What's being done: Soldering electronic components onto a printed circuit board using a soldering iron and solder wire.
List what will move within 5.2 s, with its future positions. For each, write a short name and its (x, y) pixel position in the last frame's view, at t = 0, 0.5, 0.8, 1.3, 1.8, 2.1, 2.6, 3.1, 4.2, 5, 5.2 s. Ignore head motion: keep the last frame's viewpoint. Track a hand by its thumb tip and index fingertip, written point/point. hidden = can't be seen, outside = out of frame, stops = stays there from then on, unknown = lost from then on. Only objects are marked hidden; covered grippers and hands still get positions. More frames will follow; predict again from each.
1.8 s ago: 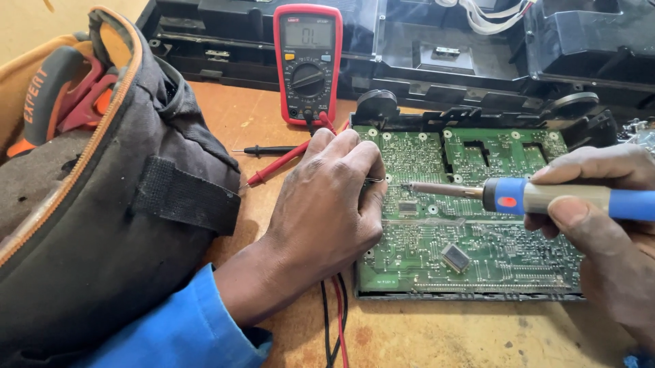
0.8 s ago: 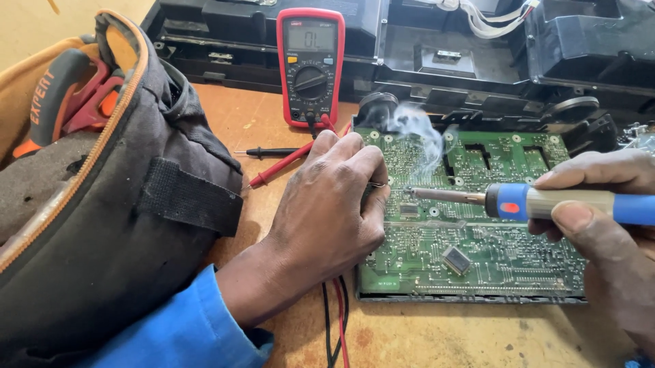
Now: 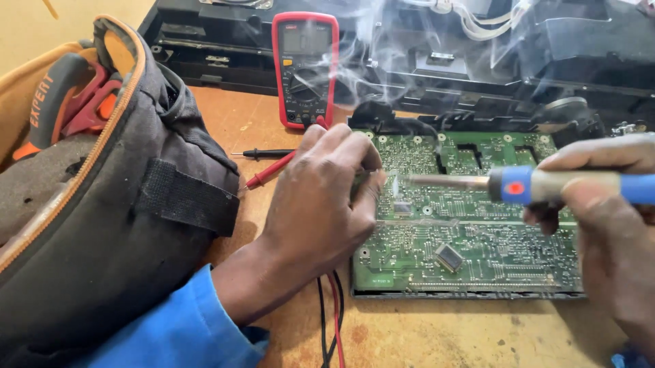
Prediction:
blue and grey soldering iron: (545, 186) (576, 160) (572, 181) (510, 204) (576, 171) (595, 169) (528, 209) (553, 205) (609, 166) (576, 184) (569, 185)
thin silver solder wire: (377, 172) (415, 209) (450, 243) (463, 245) (442, 209) (451, 201) (455, 238) (437, 243) (458, 227) (466, 236) (460, 229)
left hand: (377, 176)/(370, 178) (450, 221)/(404, 226) (446, 241)/(429, 246) (467, 251)/(447, 244) (427, 190)/(411, 200) (428, 192)/(411, 200) (446, 225)/(429, 230) (429, 215)/(426, 210) (438, 207)/(446, 222) (460, 232)/(444, 248) (456, 231)/(444, 248)
right hand: (571, 182)/(554, 164) (548, 203)/(558, 161) (512, 234)/(543, 183) (472, 253)/(490, 208) (527, 202)/(553, 175) (533, 205)/(566, 181) (493, 249)/(505, 225) (467, 263)/(538, 222) (503, 224)/(611, 175) (487, 250)/(582, 195) (483, 246)/(571, 195)

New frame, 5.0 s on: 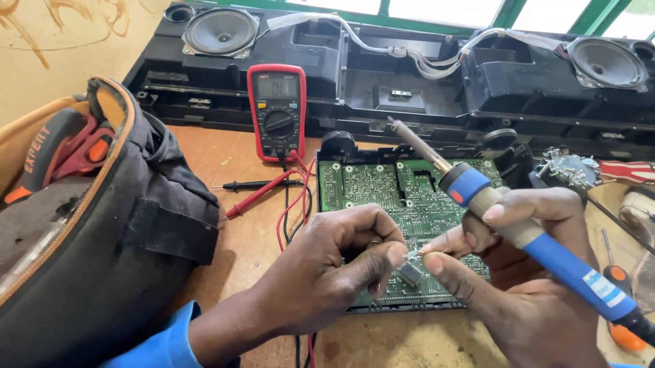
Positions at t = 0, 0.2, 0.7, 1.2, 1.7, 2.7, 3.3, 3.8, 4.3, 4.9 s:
blue and grey soldering iron: (492, 208) (489, 208) (505, 209) (504, 211) (522, 198) (508, 194) (470, 231) (500, 191) (561, 183) (514, 234)
thin silver solder wire: (413, 255) (410, 249) (418, 243) (417, 243) (355, 223) (345, 227) (393, 249) (354, 224) (337, 235) (318, 248)
left hand: (407, 252)/(397, 266) (405, 251)/(398, 266) (410, 255)/(399, 256) (396, 237)/(374, 253) (393, 235)/(378, 240) (334, 170)/(349, 175) (409, 265)/(387, 282) (367, 228)/(335, 260) (324, 245)/(323, 252) (328, 256)/(313, 262)
right hand: (433, 266)/(497, 216) (430, 262)/(491, 217) (430, 257)/(503, 226) (450, 254)/(487, 228) (488, 248)/(517, 210) (454, 229)/(490, 208) (422, 256)/(468, 244) (477, 220)/(498, 198) (556, 217)/(548, 211) (524, 222)/(506, 213)

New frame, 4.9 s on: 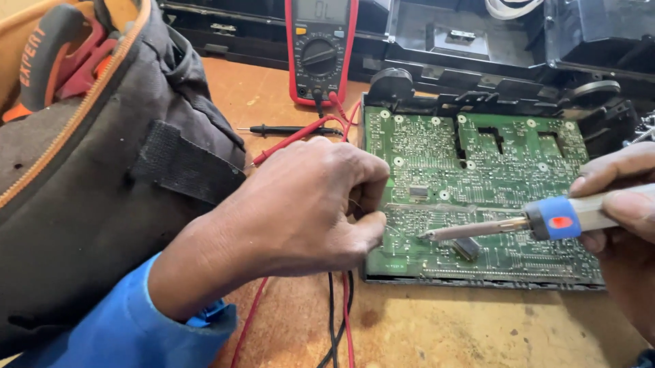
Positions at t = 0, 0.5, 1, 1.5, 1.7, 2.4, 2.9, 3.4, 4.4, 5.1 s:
blue and grey soldering iron: (592, 214) (574, 218) (571, 225) (573, 215) (574, 214) (573, 212) (571, 215) (591, 207) (577, 222) (574, 229)
left hand: (368, 219)/(351, 225) (361, 218)/(335, 218) (357, 216)/(333, 218) (362, 215)/(338, 218) (362, 214)/(337, 220) (365, 217)/(340, 222) (364, 217)/(340, 226) stops
right hand: (611, 200)/(584, 187) (590, 209)/(566, 191) (592, 226)/(560, 202) (592, 209)/(555, 196) (589, 203)/(554, 193) (591, 201)/(558, 191) (592, 204)/(552, 197) (616, 198)/(586, 183) (597, 209)/(555, 201) (594, 220)/(555, 207)

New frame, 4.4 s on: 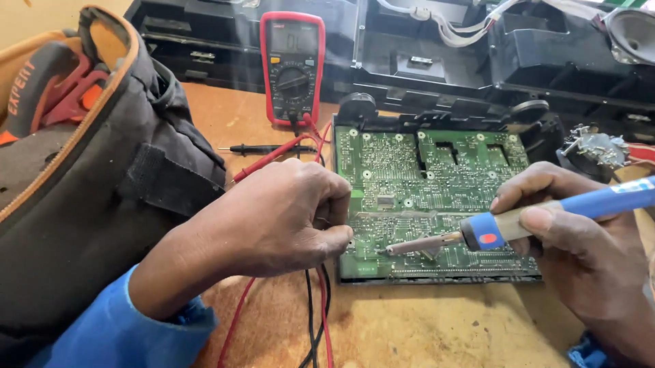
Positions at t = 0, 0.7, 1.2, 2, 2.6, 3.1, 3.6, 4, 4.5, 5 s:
blue and grey soldering iron: (515, 224) (513, 230) (513, 236) (514, 227) (502, 227) (503, 226) (508, 224) (501, 225) (505, 222) (515, 225)
right hand: (527, 212)/(497, 207) (525, 221)/(498, 212) (523, 224)/(499, 223) (536, 221)/(505, 208) (521, 213)/(493, 208) (520, 214)/(492, 208) (528, 209)/(495, 207) (521, 207)/(488, 214) (519, 193)/(494, 207) (533, 199)/(496, 203)

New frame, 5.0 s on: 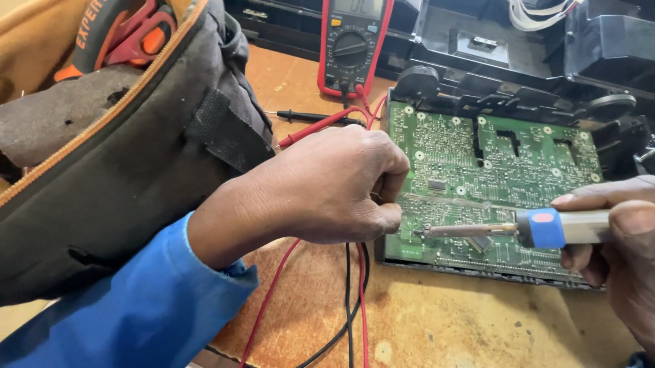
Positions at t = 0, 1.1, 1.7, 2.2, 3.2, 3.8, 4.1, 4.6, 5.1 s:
blue and grey soldering iron: (578, 228) (594, 223) (593, 225) (607, 218) outside outside outside outside (631, 217)
left hand: (385, 211)/(367, 215) (381, 212)/(369, 214) (377, 213)/(367, 215) (395, 195)/(377, 196) (412, 81)/(394, 103) (421, 60)/(396, 74) (423, 67)/(406, 80) (494, 64)/(508, 71) (445, 124)/(427, 137)
right hand: (609, 202)/(557, 202) (632, 209)/(577, 197) (630, 207)/(576, 197) (635, 207)/(589, 187) outside outside outside outside (608, 239)/(626, 251)

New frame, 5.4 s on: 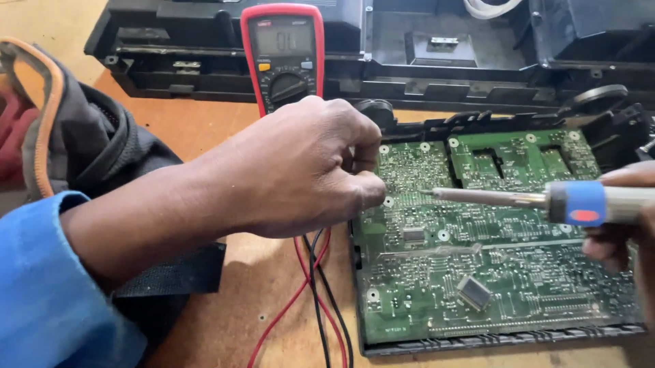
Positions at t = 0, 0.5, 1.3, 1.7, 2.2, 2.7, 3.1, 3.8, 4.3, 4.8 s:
blue and grey soldering iron: (617, 203) (591, 216) (589, 214) (590, 214) (584, 214) (593, 210) (590, 212) hidden hidden (632, 187)
thin silver solder wire: (393, 192) (392, 203) (390, 204) (389, 204) (389, 205) (388, 202) (389, 204) (387, 205) (387, 203) hidden
left hand: (369, 186)/(339, 193) (372, 196)/(352, 199) (367, 199)/(351, 201) (367, 200)/(352, 202) (370, 200)/(351, 205) (364, 197)/(348, 201) (363, 200)/(346, 202) (361, 200)/(346, 204) (361, 198)/(346, 203) (371, 190)/(350, 202)
right hand: (623, 193)/(595, 196) (610, 213)/(579, 192) (608, 213)/(576, 190) (610, 215)/(574, 189) (607, 214)/(575, 189) (619, 207)/(581, 184) (618, 209)/(581, 187) unknown

